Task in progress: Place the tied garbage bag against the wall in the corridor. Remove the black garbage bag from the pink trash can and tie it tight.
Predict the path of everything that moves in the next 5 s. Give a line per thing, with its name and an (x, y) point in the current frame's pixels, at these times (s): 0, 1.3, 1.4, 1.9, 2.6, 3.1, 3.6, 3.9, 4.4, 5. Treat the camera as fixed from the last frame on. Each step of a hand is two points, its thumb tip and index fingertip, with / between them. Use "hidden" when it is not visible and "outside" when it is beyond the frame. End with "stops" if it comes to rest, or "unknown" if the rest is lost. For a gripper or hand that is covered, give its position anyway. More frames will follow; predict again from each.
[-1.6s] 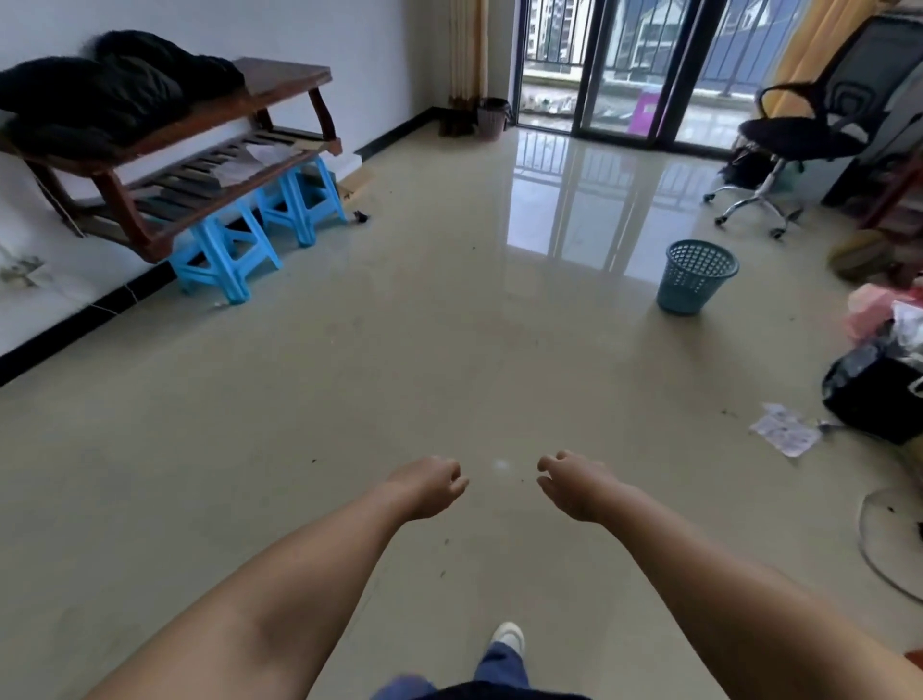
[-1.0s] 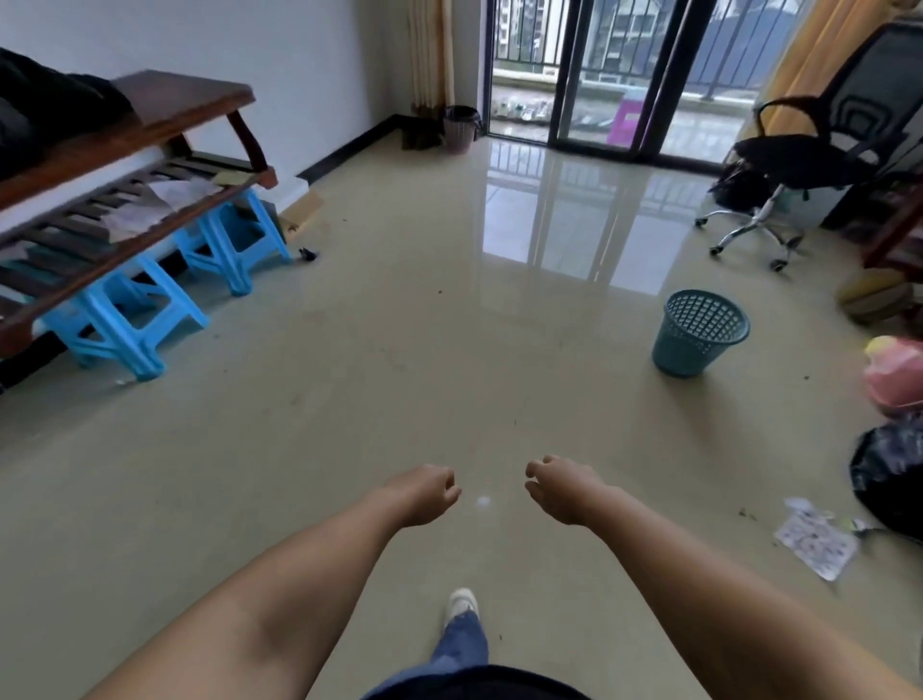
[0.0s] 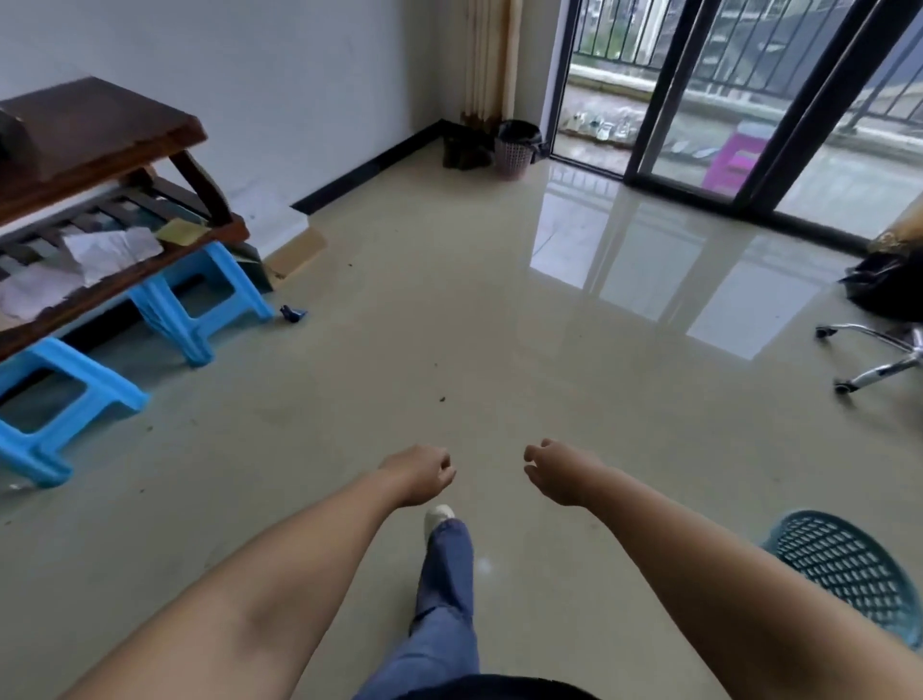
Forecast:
left hand: (452, 467)/(442, 473) (482, 123)/(477, 134) (481, 108)/(476, 117) (499, 70)/(496, 80) (499, 61)/(497, 69) (499, 123)/(500, 126) (500, 135)/(501, 141) stops
right hand: (526, 464)/(527, 452) (526, 131)/(528, 138) (524, 117)/(527, 125) (532, 81)/(534, 88) (528, 74)/(530, 82) (522, 127)/(521, 134) (522, 140)/(520, 145) (520, 140)/(519, 145) (531, 141)/(528, 142) (527, 145)/(527, 147)

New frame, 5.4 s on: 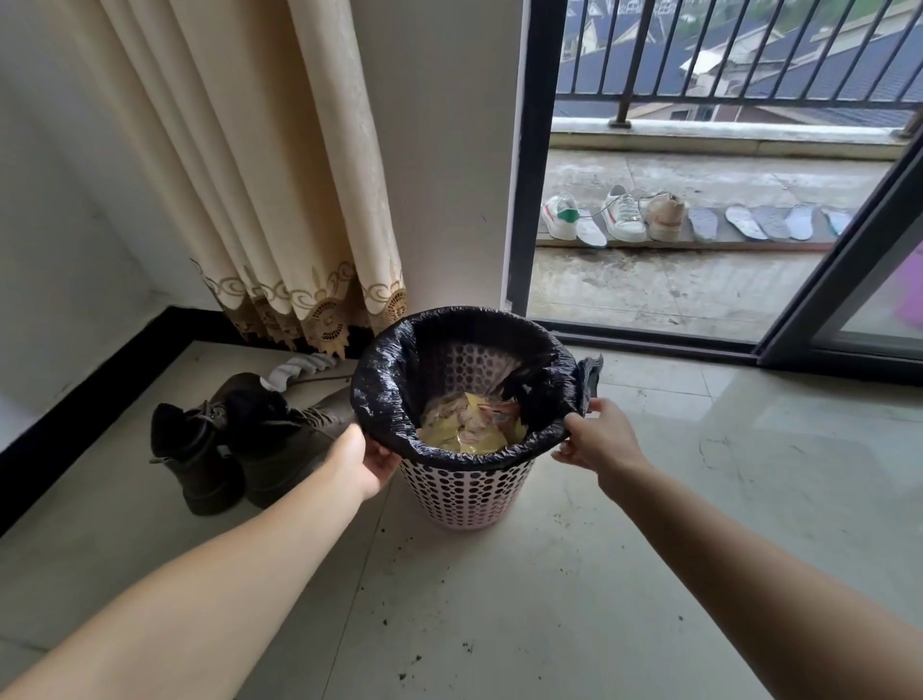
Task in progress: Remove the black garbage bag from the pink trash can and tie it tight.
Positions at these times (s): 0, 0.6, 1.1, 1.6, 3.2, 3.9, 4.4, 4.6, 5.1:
black garbage bag: (469, 391) (460, 391) (473, 399) (448, 435) (473, 469) (474, 426) (617, 309) (606, 436) (567, 554)
pink perforated trash can: (466, 432) (466, 432) (466, 432) (466, 432) (489, 482) (471, 483) (437, 394) (445, 388) (446, 389)
left hand: (372, 418)/(381, 424) (328, 393)/(344, 404) (378, 367)/(378, 373) (452, 397)/(495, 365) (399, 389)/(417, 383) (367, 460)/(372, 467) (376, 406)/(377, 415) (385, 396)/(383, 404) (579, 431)/(561, 432)
right hand: (569, 423)/(567, 412) (551, 417)/(546, 398) (588, 403)/(566, 401) (464, 435)/(454, 426) (488, 441)/(475, 419) (529, 347)/(527, 356) (665, 268)/(673, 278) (617, 349)/(618, 366) (554, 481)/(542, 461)

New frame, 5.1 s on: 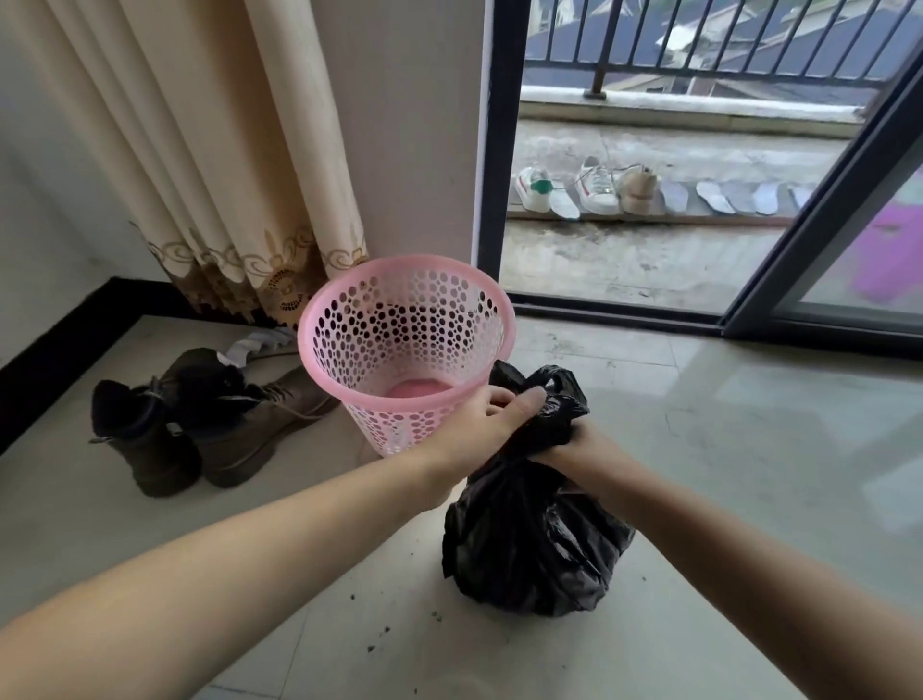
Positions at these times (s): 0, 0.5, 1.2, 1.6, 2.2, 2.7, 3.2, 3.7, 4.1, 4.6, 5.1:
black garbage bag: (534, 520) (525, 491) (530, 494) (531, 501) (536, 512) (511, 538) (508, 528) (498, 535) (492, 537) (493, 549) (487, 549)
left hand: (545, 394)/(528, 398) (430, 355)/(438, 370) (512, 331)/(529, 325) (527, 367)/(548, 333) (550, 459)/(568, 427) (512, 409)/(536, 432) (456, 417)/(458, 414) (334, 485)/(322, 486) (362, 447)/(360, 458) (496, 434)/(529, 374) (520, 454)/(500, 468)
right hand: (520, 448)/(508, 428) (564, 414)/(588, 371) (547, 352)/(535, 313) (540, 360)/(513, 388) (538, 365)/(515, 422) (530, 423)/(522, 401) (571, 401)/(560, 388) (689, 516)/(680, 535) (674, 469)/(662, 474) (500, 414)/(492, 462) (536, 437)/(548, 458)

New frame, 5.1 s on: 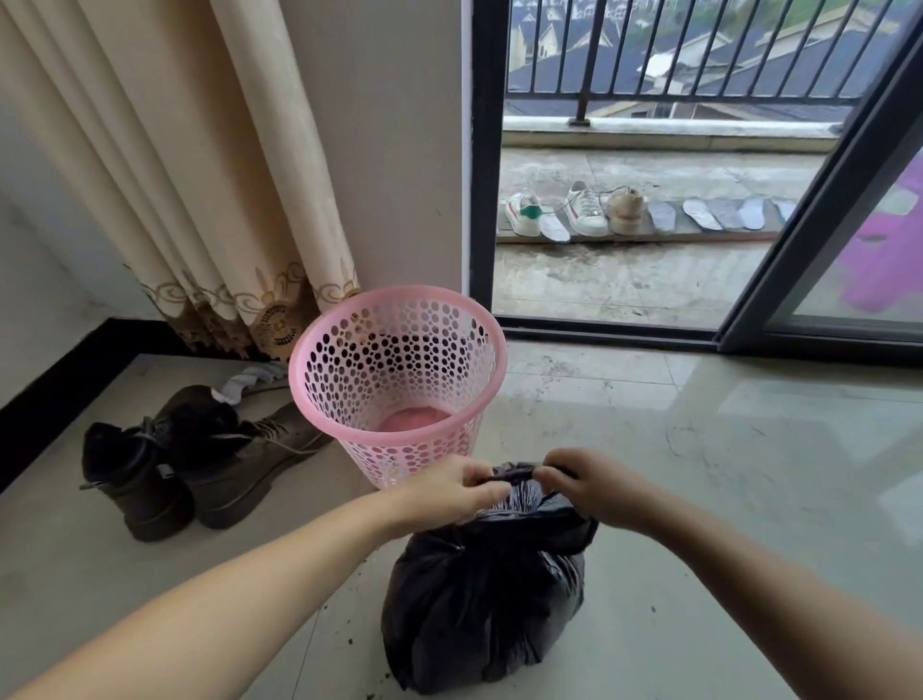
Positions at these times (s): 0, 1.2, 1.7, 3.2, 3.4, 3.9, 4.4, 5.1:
left hand: (514, 486)/(494, 502) outside/(837, 79) unknown
right hand: (531, 468)/(544, 489) outside unknown

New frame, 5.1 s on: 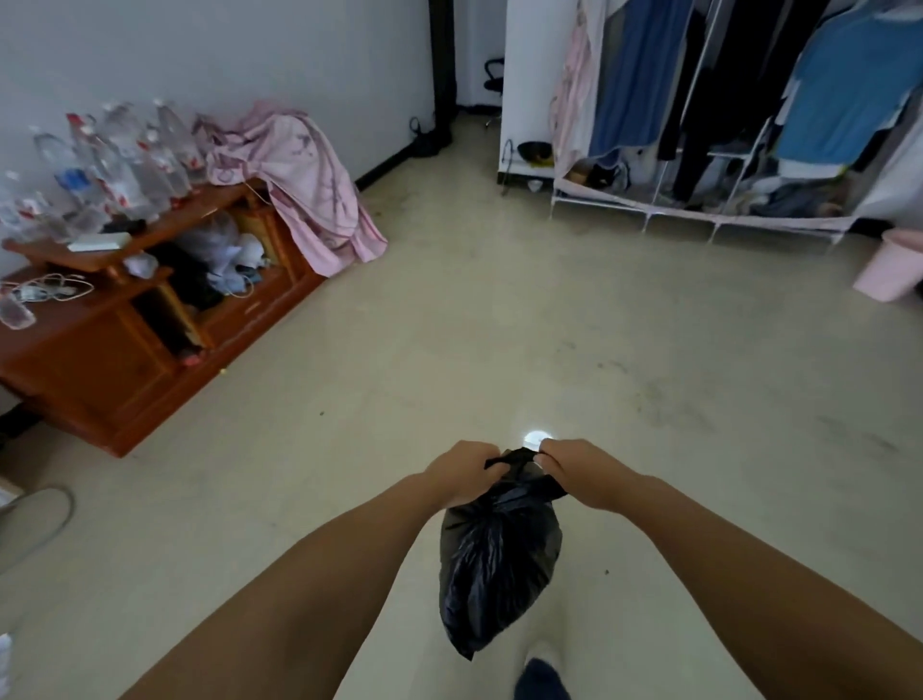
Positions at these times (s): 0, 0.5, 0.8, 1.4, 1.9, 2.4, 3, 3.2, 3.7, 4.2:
black garbage bag: (498, 556) (497, 334) (464, 252) (447, 169) (421, 131) (419, 110) (410, 90) (410, 84) (422, 74) (420, 77)
left hand: (503, 460)/(485, 474) (495, 290)/(486, 297) (472, 222)/(467, 231) (446, 145)/(444, 153) (424, 113)/(422, 119) (421, 95)/(417, 99) (414, 79)/(413, 83) (416, 74)/(414, 78) stops
right hand: (537, 451)/(555, 472) (513, 278)/(525, 283) (488, 212)/(496, 218) (457, 140)/(464, 144) (435, 110)/(439, 112) (429, 92)/(432, 94) (421, 77)/(424, 78) (423, 73)/(425, 74) (428, 64)/(430, 65) (423, 68)/(425, 72)

